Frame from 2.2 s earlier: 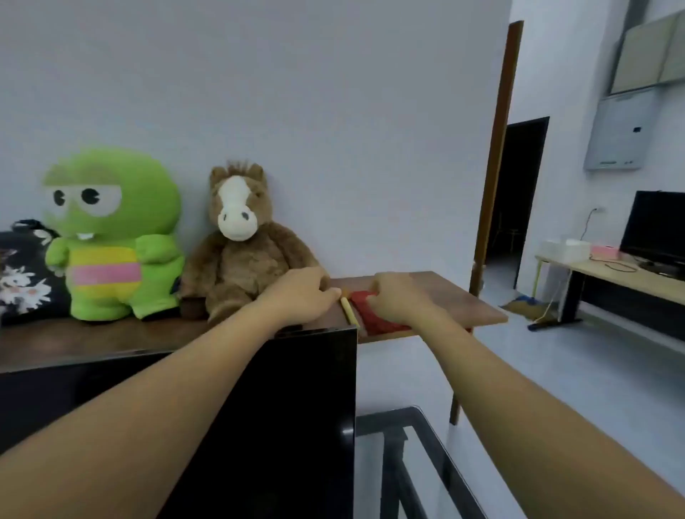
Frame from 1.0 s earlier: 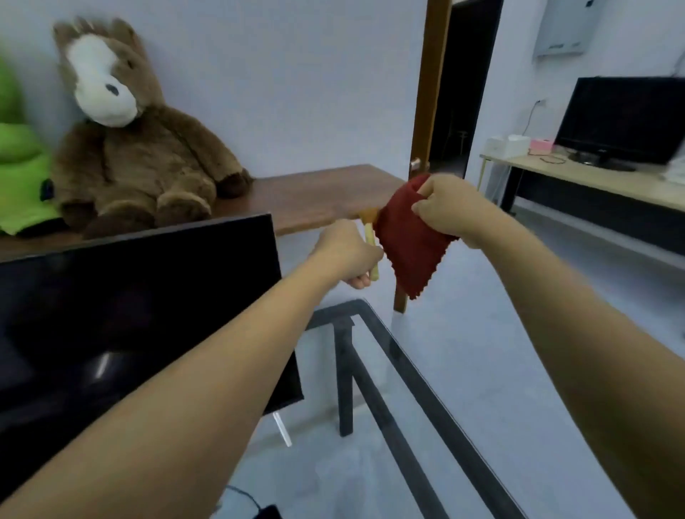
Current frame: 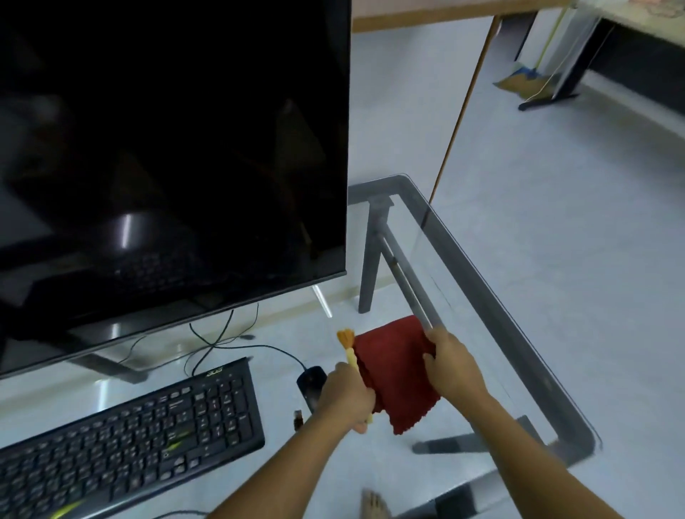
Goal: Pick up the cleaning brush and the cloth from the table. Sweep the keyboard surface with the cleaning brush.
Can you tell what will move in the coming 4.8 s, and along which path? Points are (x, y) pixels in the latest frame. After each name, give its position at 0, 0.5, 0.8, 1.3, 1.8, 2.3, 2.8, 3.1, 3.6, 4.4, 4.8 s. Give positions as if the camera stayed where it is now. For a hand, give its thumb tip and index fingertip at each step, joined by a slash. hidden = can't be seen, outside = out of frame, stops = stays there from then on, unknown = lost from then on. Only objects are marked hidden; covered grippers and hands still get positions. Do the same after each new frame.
wooden-handled cleaning brush: (354, 367) (321, 369) (205, 382) (9, 494) (20, 470) (7, 477) outside outside (9, 502) (61, 418) (69, 456)
red cloth: (397, 369) (417, 357) stops
left hand: (362, 389)/(355, 386) (326, 383)/(337, 391) (142, 406)/(150, 412) outside outside outside outside outside outside outside outside
right hand: (429, 351)/(428, 336) (321, 372)/(302, 368) (195, 389)/(181, 386) outside (14, 473)/outside (0, 465)/outside outside outside (2, 505)/outside (55, 424)/(32, 433) (70, 455)/(42, 468)

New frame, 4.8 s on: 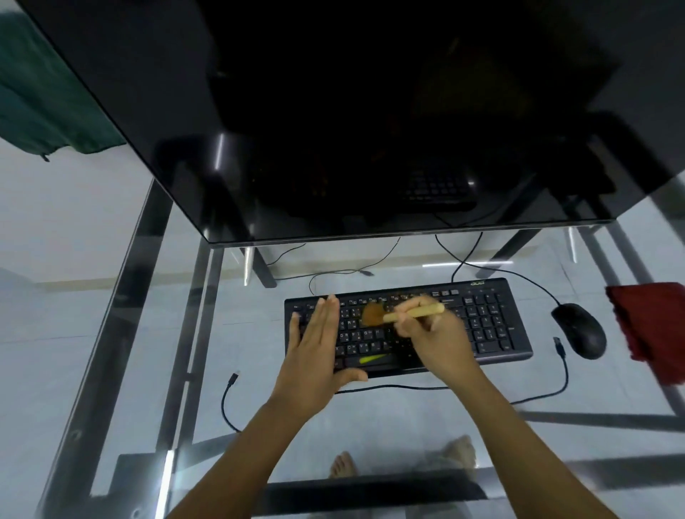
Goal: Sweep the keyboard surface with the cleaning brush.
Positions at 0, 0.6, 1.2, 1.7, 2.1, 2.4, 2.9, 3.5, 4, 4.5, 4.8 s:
wooden-handled cleaning brush: (401, 315) (439, 318) (432, 296) (493, 283) (519, 320) (541, 329) (524, 311) (525, 275) (448, 331) (398, 307) (347, 347)
left hand: (372, 370)/(335, 295) (381, 374)/(353, 288) (399, 367)/(366, 279) (456, 361)/(426, 277) (472, 361)/(441, 283) (461, 362)/(439, 283) (460, 362)/(439, 283) (455, 365)/(437, 280) (415, 366)/(383, 283) (335, 370)/(277, 303) (334, 389)/(287, 315)
right hand: (404, 314)/(397, 316) (437, 318)/(430, 321) (432, 291)/(429, 295) (495, 280)/(491, 283) (523, 309)/(519, 314) (544, 321)/(540, 326) (530, 299)/(523, 305) (519, 279)/(511, 271) (446, 330)/(438, 334) (395, 310)/(387, 314) (341, 347)/(335, 355)

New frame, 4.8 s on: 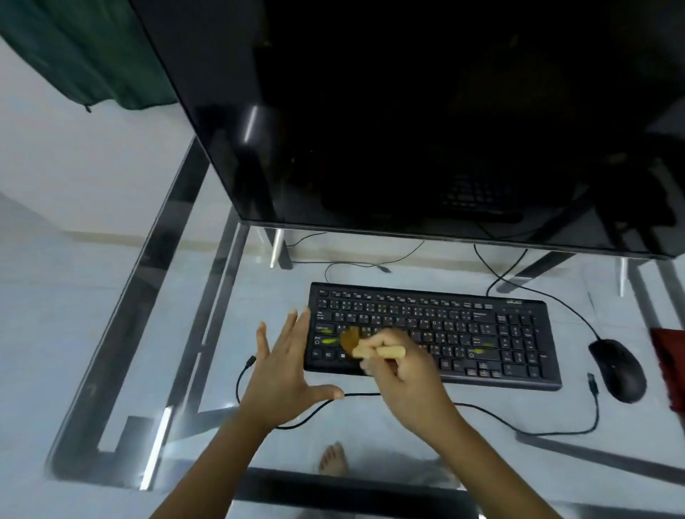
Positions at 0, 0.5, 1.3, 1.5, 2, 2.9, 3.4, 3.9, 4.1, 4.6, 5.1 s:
wooden-handled cleaning brush: (371, 351) (395, 279) (358, 296) (387, 293) (389, 324) (393, 301) (433, 315) (461, 352) (476, 348) (547, 325) (576, 344)
left hand: (349, 390)/(311, 306) (341, 371)/(309, 311) (341, 371)/(308, 312) (341, 371)/(308, 311) (341, 372)/(308, 312) (339, 368)/(309, 312) (389, 361)/(353, 300) (434, 379)/(406, 303) (448, 383)/(417, 302) (498, 379)/(474, 300) (504, 383)/(478, 292)
right hand: (365, 350)/(358, 357) (388, 276)/(382, 280) (361, 287)/(353, 295) (390, 289)/(382, 295) (388, 320)/(380, 325) (397, 294)/(392, 299) (442, 308)/(434, 312) (461, 337)/(457, 345) (481, 331)/(474, 338) (554, 311)/(549, 317) (578, 331)/(574, 337)

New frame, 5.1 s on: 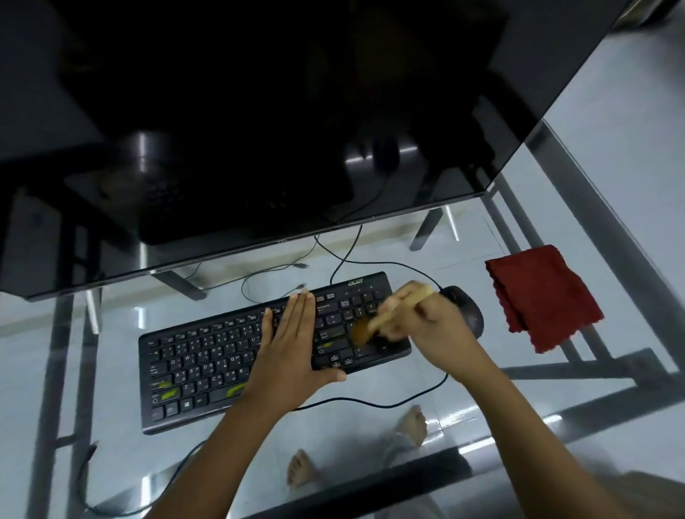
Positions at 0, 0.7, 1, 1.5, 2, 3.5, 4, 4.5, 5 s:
wooden-handled cleaning brush: (392, 314) (417, 319) (421, 304) (405, 292) (366, 287) (207, 370) (184, 340) (133, 365) (185, 362)
left hand: (351, 369)/(307, 288) (351, 371)/(309, 290) (351, 370)/(309, 290) (350, 372)/(308, 292) (336, 372)/(297, 295) (194, 437)/(126, 384) (184, 424)/(128, 382) (184, 425)/(125, 383) (191, 413)/(135, 369)
right hand: (391, 300)/(389, 307) (417, 309)/(414, 317) (423, 298)/(416, 304) (407, 284)/(400, 288) (367, 284)/(361, 286) (211, 363)/(197, 369) (185, 328)/(173, 336) (126, 353)/(126, 361) (186, 346)/(179, 356)

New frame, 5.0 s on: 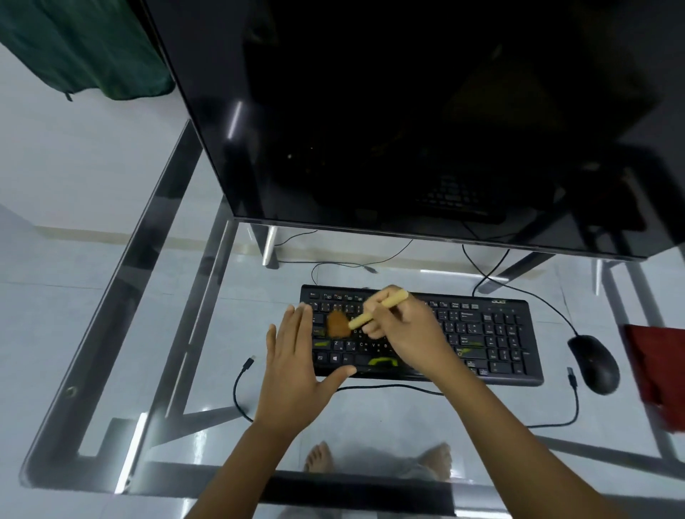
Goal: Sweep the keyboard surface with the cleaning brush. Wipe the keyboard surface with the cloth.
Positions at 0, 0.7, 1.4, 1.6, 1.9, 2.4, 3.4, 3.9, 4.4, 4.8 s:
wooden-handled cleaning brush: (367, 316) (442, 304) (449, 353) (481, 322) (502, 324) (552, 341) (612, 372) stops
red cloth: (660, 371) (660, 371) (660, 371) (660, 371) (660, 371) (660, 371) (651, 374) (654, 365) (510, 340) (491, 358)
left hand: (353, 362)/(309, 307) (404, 363)/(371, 296) (429, 375)/(394, 298) (453, 370)/(416, 297) (476, 358)/(444, 297) (511, 378)/(477, 301) (670, 362)/(655, 313) (641, 353)/(624, 304) (487, 358)/(449, 292) (440, 379)/(418, 294)
right hand: (373, 302)/(366, 308) (450, 298)/(443, 301) (461, 341)/(456, 345) (496, 313)/(488, 315) (525, 312)/(520, 315) (571, 337)/(569, 337) (662, 368)/(671, 347) (675, 348)/(666, 344) (528, 354)/(533, 359) (496, 370)/(492, 342)

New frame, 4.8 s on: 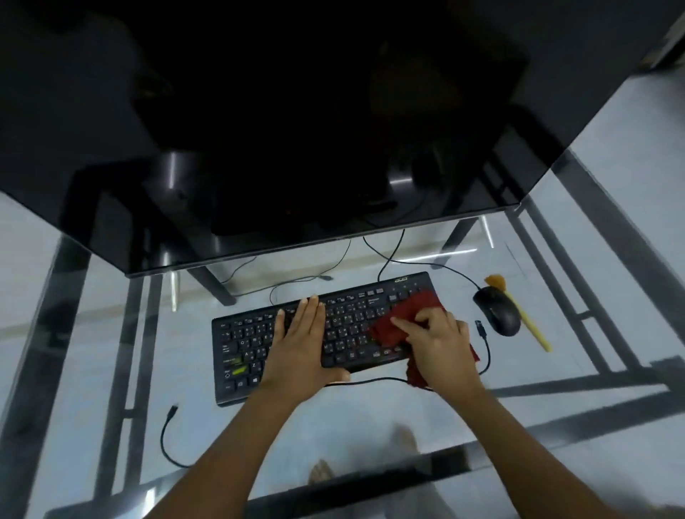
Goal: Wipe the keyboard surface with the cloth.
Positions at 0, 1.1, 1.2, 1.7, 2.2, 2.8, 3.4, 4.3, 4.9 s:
red cloth: (417, 332) (393, 317) (419, 305) (422, 305) (389, 330) (421, 309) (395, 310) (311, 349) (361, 332)
left hand: (355, 369)/(319, 296) (353, 368)/(318, 296) (353, 367)/(319, 296) (353, 367)/(317, 296) (353, 370)/(318, 297) (352, 372)/(318, 299) (350, 370)/(317, 298) (286, 385)/(256, 300) (262, 392)/(221, 308)
right hand: (411, 343)/(400, 319) (375, 318)/(362, 295) (415, 290)/(405, 269) (401, 286)/(400, 271) (361, 339)/(342, 333) (398, 304)/(405, 301) (364, 307)/(364, 289) (288, 380)/(271, 359) (337, 347)/(330, 330)

